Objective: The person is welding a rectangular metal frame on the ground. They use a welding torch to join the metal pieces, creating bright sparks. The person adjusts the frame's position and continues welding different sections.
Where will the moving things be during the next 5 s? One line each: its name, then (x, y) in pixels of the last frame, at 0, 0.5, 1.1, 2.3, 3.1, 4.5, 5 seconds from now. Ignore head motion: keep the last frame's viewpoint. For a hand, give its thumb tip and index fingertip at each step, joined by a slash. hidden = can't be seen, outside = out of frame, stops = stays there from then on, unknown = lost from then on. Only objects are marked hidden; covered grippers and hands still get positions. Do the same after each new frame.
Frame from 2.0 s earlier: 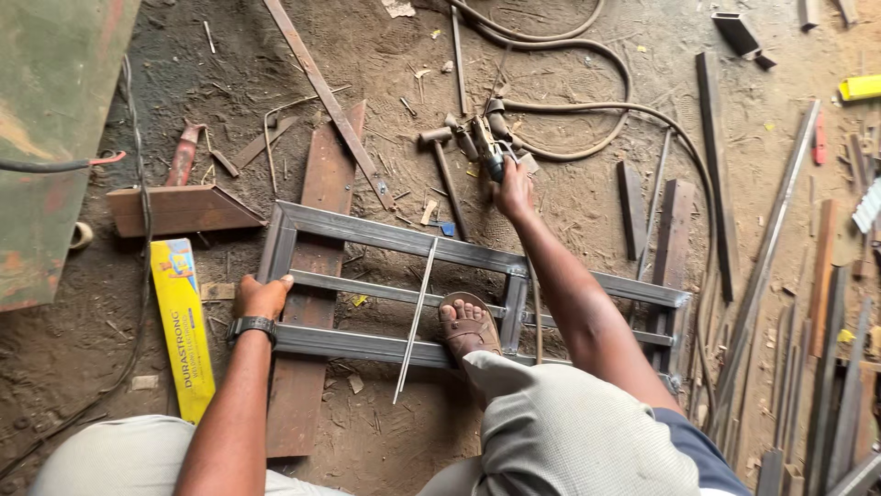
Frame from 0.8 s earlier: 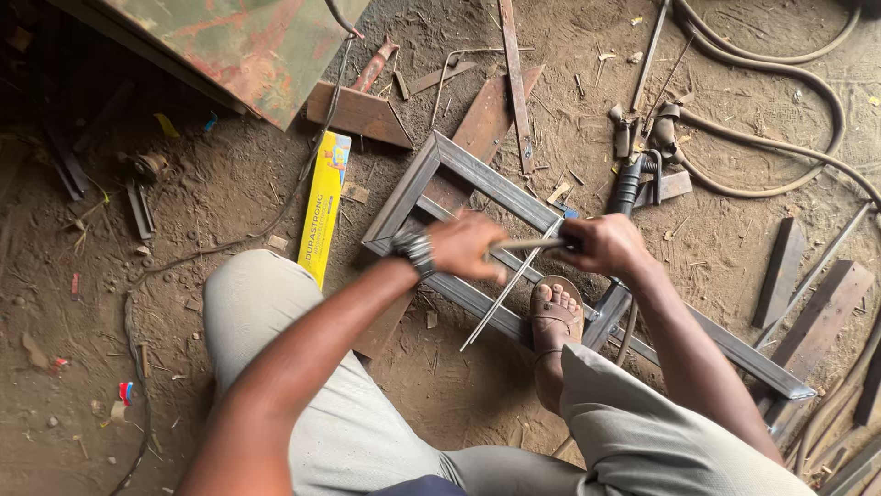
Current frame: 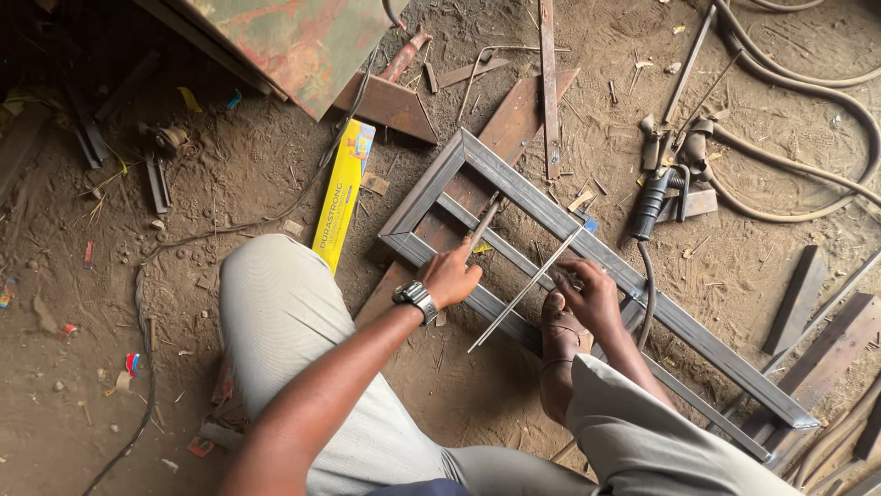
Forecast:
welding electrode holder: (654, 193) (654, 193) (654, 193) (677, 181) (667, 200) (524, 248) (526, 251)
small metal hammer: (480, 229) (484, 225) (488, 219) (496, 226) (495, 213) (484, 221) (487, 225)
left hand: (469, 268)/(460, 238) (472, 262)/(459, 242) (483, 261)/(468, 247) (495, 253)/(486, 255) (494, 228)/(482, 234) (477, 248)/(471, 258) (478, 244)/(471, 248)
right hand: (554, 277)/(560, 264) (562, 279)/(567, 263) (638, 228)/(665, 212) (656, 216)/(672, 210) (686, 246)/(702, 188) (533, 298)/(540, 239) (533, 306)/(541, 237)

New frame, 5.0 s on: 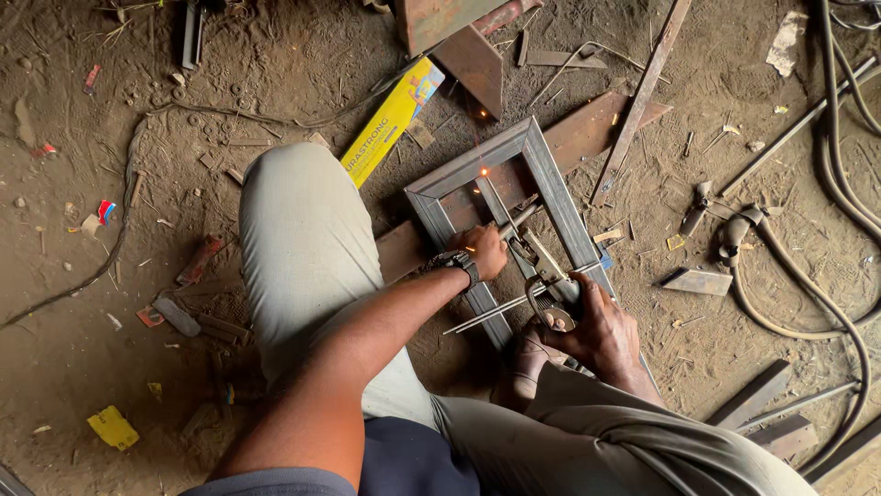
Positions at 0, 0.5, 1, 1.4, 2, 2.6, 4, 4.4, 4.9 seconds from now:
welding electrode holder: (553, 278) (555, 278) (555, 275) (554, 276) (556, 275) (575, 286) (800, 468) outside outside
small metal hammer: (512, 225) (513, 223) (514, 221) (514, 221) (514, 221) (513, 220) (730, 201) stops
pair of thin welding rods: (507, 306) (507, 306) (507, 306) (507, 306) (507, 306) (507, 306) (555, 267) (544, 244) (507, 166)
left hand: (501, 243)/(491, 244) (499, 247)/(489, 250) (498, 247)/(490, 248) (496, 248)/(488, 249) (504, 243)/(494, 249) (502, 245)/(491, 247) (572, 311)/(568, 286) (546, 329)/(542, 318) (432, 331)/(424, 330)
right hand: (540, 334)/(576, 272) (539, 336)/(576, 273) (538, 333)/(573, 270) (536, 332)/(572, 269) (536, 333)/(577, 268) (551, 343)/(603, 283) (723, 473)/(817, 483) outside outside

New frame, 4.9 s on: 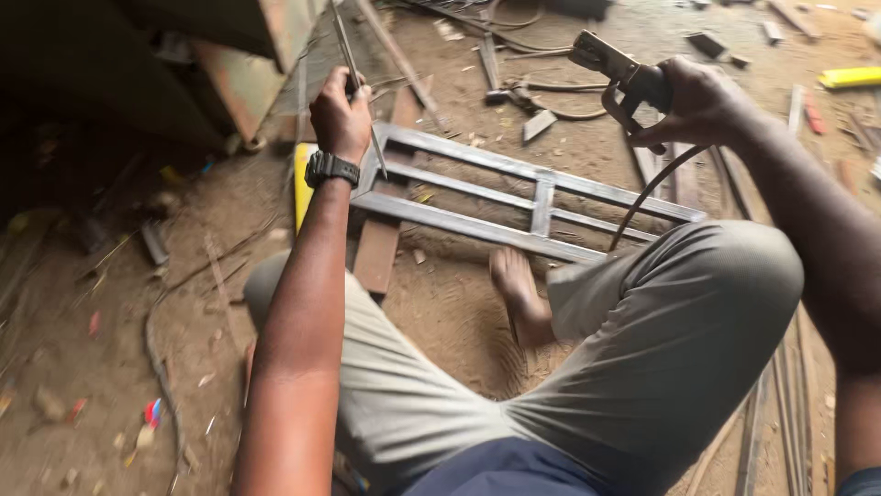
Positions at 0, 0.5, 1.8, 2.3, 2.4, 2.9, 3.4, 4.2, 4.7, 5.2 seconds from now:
welding electrode holder: (626, 77) (469, 148) (422, 167) (420, 164) stops
pair of thin welding rods: (355, 85) (311, 122) (312, 169) (309, 169) (308, 169) (303, 166) (306, 155) stops
left hand: (364, 85)/(358, 81) (329, 134)/(316, 138) (326, 192)/(319, 191) (322, 186)/(315, 189) (322, 185)/(315, 189) (317, 177)/(309, 180) (311, 159)/(309, 171) (311, 148)/(319, 162) stops
right hand: (637, 143)/(659, 90) (492, 191)/(506, 153) (429, 200)/(435, 168) (423, 203)/(436, 158) (425, 204)/(436, 161) (425, 203)/(436, 160) (424, 197)/(437, 157) (423, 197)/(435, 157) (423, 196)/(436, 150) (422, 198)/(432, 161)

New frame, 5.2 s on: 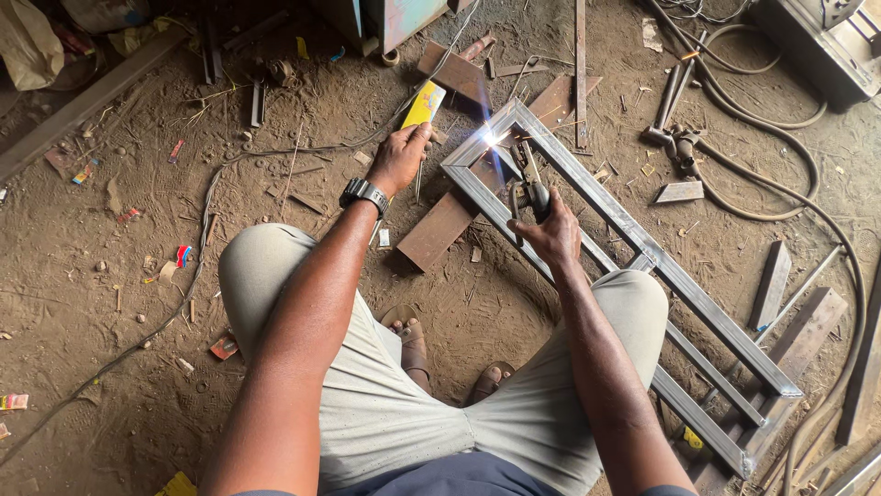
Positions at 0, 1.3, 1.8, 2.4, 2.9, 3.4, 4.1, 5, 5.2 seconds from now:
welding electrode holder: (533, 185) (533, 187) (536, 185) (536, 185) (537, 185) (541, 182) (537, 185) (553, 134) (555, 132)
right hand: (511, 227)/(546, 194) (512, 226)/(546, 195) (513, 225)/(546, 198) (515, 223)/(545, 197) (514, 224)/(550, 192) (518, 220)/(557, 189) (515, 223)/(548, 193) (531, 170)/(564, 146) (531, 168)/(564, 145)

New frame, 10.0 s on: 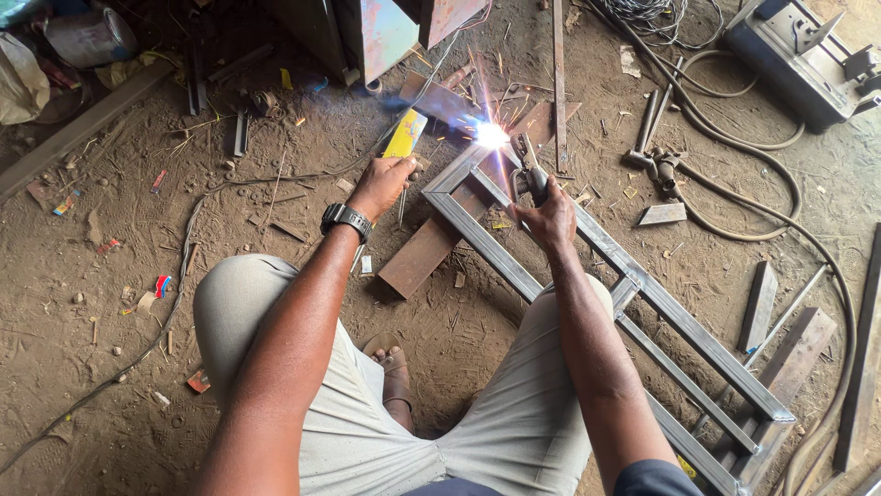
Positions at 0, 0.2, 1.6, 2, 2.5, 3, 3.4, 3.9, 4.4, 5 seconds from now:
welding electrode holder: (531, 172) (531, 172) (539, 170) (534, 164) (531, 163) (530, 164) (530, 167) (532, 166) (528, 166) (482, 236)
pair of thin welding rods: (407, 164) (407, 164) (411, 162) (411, 163) (411, 162) (411, 162) (411, 166) (411, 164) (405, 163) (387, 172)
left hand: (413, 161)/(422, 170) (413, 160)/(420, 170) (413, 161)/(420, 173) (416, 160)/(421, 174) (416, 159)/(421, 174) (415, 160)/(421, 173) (413, 162)/(417, 176) (415, 160)/(421, 172) (412, 156)/(420, 168) (394, 155)/(402, 169)
right hand: (511, 210)/(545, 184) (512, 209)/(545, 183) (517, 207)/(548, 182) (512, 201)/(545, 179) (511, 199)/(543, 174) (507, 198)/(546, 172) (511, 189)/(541, 173) (512, 201)/(541, 182) (509, 204)/(533, 182) (470, 274)/(508, 226)

